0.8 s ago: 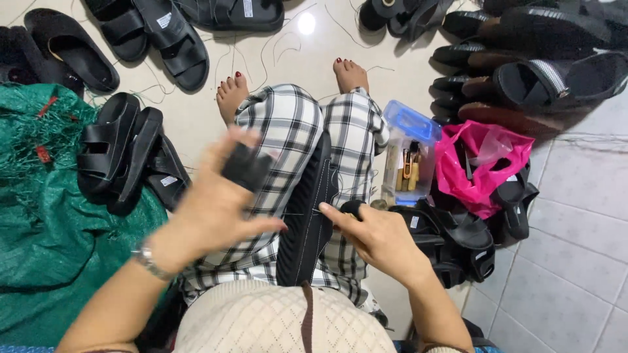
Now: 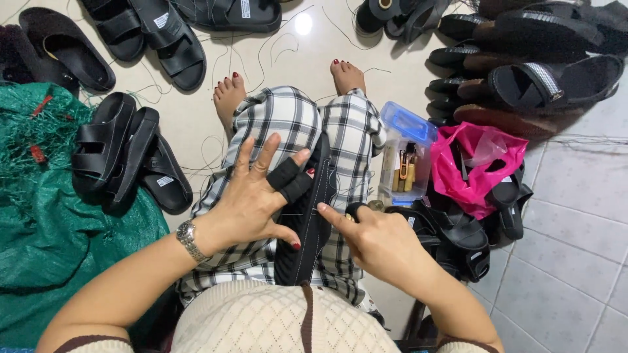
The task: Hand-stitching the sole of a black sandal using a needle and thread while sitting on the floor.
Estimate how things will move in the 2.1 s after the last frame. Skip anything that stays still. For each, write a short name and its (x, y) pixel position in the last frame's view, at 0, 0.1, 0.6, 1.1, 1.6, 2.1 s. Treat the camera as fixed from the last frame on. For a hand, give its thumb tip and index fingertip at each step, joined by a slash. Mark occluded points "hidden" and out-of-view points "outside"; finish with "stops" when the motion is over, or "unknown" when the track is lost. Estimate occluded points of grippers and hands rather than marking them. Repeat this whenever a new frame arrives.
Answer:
stitching needle: (316, 211) (315, 211) (321, 206) (317, 199) (349, 223) (356, 221)
thin stitching thread: (294, 215) (295, 215) (298, 215) (306, 204) (323, 206) (334, 208)
left hand: (299, 247)/(313, 172) (297, 245)/(312, 175) (290, 222)/(274, 218) (301, 224)/(299, 207) (296, 229)/(278, 180) (317, 235)/(307, 183)
right hand: (354, 237)/(324, 204) (350, 235)/(323, 206) (335, 215)/(331, 206) (334, 209)/(327, 199) (343, 238)/(347, 209) (351, 222)/(350, 212)

